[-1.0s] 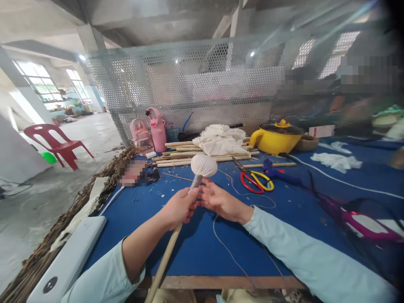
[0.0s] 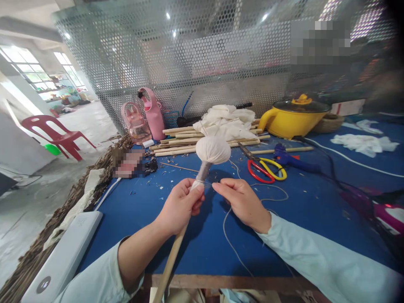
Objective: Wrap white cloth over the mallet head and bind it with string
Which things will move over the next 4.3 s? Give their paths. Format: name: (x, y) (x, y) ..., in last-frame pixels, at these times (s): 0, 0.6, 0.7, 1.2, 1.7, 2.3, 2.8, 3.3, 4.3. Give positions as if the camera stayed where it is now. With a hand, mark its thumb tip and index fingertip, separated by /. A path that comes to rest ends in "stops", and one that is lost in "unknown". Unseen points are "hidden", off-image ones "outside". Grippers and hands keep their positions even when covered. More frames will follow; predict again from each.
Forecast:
wooden mallet with white cloth head: (199, 183) (205, 196) (207, 197) (206, 195) (201, 188) (205, 194) (200, 188) (201, 190) (205, 193)
thin grey string: (225, 231) (227, 234) (228, 236) (225, 243) (231, 235) (233, 238) (236, 245) (236, 241) (232, 234)
left hand: (206, 184)/(201, 191) (202, 187)/(211, 204) (207, 192)/(211, 211) (220, 201)/(212, 192) (207, 190)/(201, 200) (205, 199)/(205, 207) (201, 192)/(199, 201) (199, 195)/(200, 203) (204, 195)/(206, 208)
right hand: (213, 183)/(232, 198) (211, 191)/(217, 198) (213, 194)/(210, 192) (204, 190)/(207, 193) (211, 191)/(210, 197) (212, 192)/(214, 193) (208, 196)/(208, 202) (213, 190)/(216, 198) (210, 188)/(208, 190)

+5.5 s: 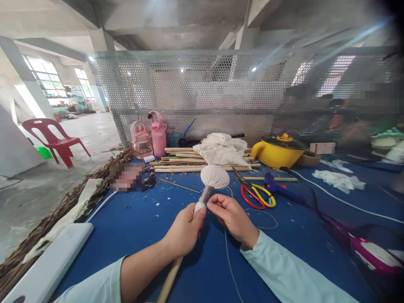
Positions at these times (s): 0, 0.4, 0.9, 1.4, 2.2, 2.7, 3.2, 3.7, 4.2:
thin grey string: (227, 251) (228, 249) (228, 250) (226, 250) (231, 248) (232, 249) (231, 253) (234, 259) (233, 255)
left hand: (207, 206)/(202, 218) (207, 205)/(204, 217) (194, 193)/(207, 213) (211, 215)/(207, 211) (200, 199)/(200, 217) (201, 201)/(205, 221) (198, 196)/(197, 189) (208, 209)/(204, 224) (203, 201)/(198, 218)
right hand: (206, 203)/(210, 208) (208, 202)/(212, 205) (205, 206)/(206, 209) (196, 205)/(199, 209) (207, 200)/(211, 208) (212, 201)/(209, 201) (202, 206)/(202, 210) (204, 199)/(204, 206) (210, 199)/(216, 215)

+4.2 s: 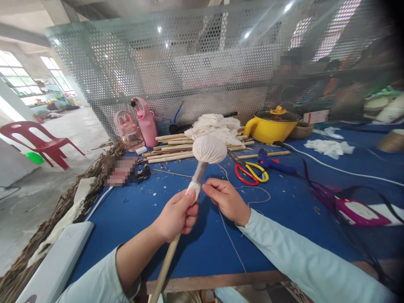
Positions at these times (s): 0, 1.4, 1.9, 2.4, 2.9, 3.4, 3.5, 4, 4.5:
thin grey string: (227, 233) (227, 241) (227, 239) (225, 230) (221, 231) (224, 230) (224, 232) (227, 241) (230, 241)
left hand: (195, 188)/(193, 203) (201, 196)/(201, 199) (194, 191)/(195, 208) (191, 185)/(195, 203) (191, 186)/(195, 205) (180, 177)/(188, 182) (185, 180)/(186, 176) (206, 207)/(204, 196) (198, 196)/(195, 207)
right hand: (202, 184)/(210, 198) (197, 188)/(203, 194) (199, 190)/(201, 194) (198, 189)/(206, 197) (198, 190)/(201, 191) (197, 189)/(201, 191) (195, 191)/(199, 192) (194, 194)/(195, 193) (198, 187)/(201, 197)

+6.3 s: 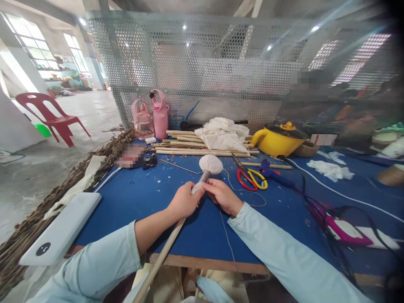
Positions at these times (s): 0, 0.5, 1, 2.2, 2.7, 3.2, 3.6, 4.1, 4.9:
wooden mallet with white cloth head: (200, 184) (206, 172) (205, 175) (200, 179) (206, 172) (196, 176) (201, 177) (208, 187) (205, 182)
thin grey string: (226, 232) (226, 230) (217, 219) (218, 228) (220, 227) (226, 222) (228, 232) stops
left hand: (204, 188)/(199, 194) (207, 173)/(206, 183) (199, 166)/(206, 186) (198, 166)/(204, 185) (214, 176)/(204, 167) (202, 183)/(199, 184) (208, 185)/(200, 184) (208, 185)/(212, 195) (210, 182)/(204, 191)
right hand: (201, 183)/(202, 188) (207, 172)/(204, 171) (205, 172)/(204, 179) (199, 176)/(201, 182) (199, 174)/(201, 177) (205, 175)/(209, 183) (208, 178)/(216, 184) (211, 183)/(207, 181) (205, 179)/(207, 183)

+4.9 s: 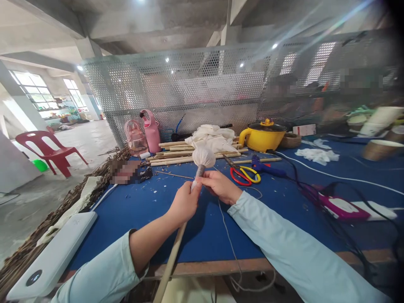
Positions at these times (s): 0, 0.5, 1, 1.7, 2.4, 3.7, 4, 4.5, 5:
thin grey string: (225, 226) (220, 215) (221, 219) (221, 223) (221, 224) (224, 223) stops
left hand: (201, 180)/(198, 192) (192, 174)/(196, 186) (196, 175)/(199, 188) (197, 179)/(200, 192) unknown
right hand: (195, 178)/(199, 183) (195, 174)/(198, 179) (201, 176)/(204, 184) (203, 179)/(200, 175) (194, 180)/(195, 182) (202, 175)/(200, 174) (199, 176)/(203, 180) (193, 182)/(198, 186) (196, 176)/(202, 181)

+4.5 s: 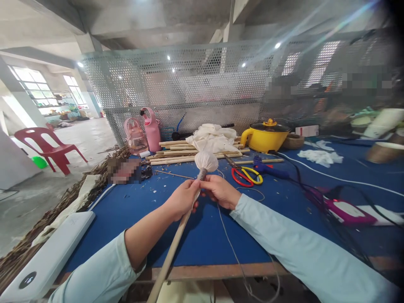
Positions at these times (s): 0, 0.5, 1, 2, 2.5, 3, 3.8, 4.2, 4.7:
left hand: (203, 179)/(204, 188) (201, 182)/(200, 198) (196, 177)/(198, 190) (197, 178)/(197, 193) (197, 177)/(199, 192) (194, 176)/(201, 192) (202, 189)/(201, 189) (203, 181)/(196, 186) (203, 181)/(209, 188)
right hand: (194, 182)/(199, 186) (197, 176)/(203, 182) (201, 176)/(209, 180) (201, 176)/(209, 181) (202, 175)/(210, 179) (203, 176)/(205, 180) (199, 177)/(201, 185) (202, 176)/(208, 184) (205, 176)/(201, 179)

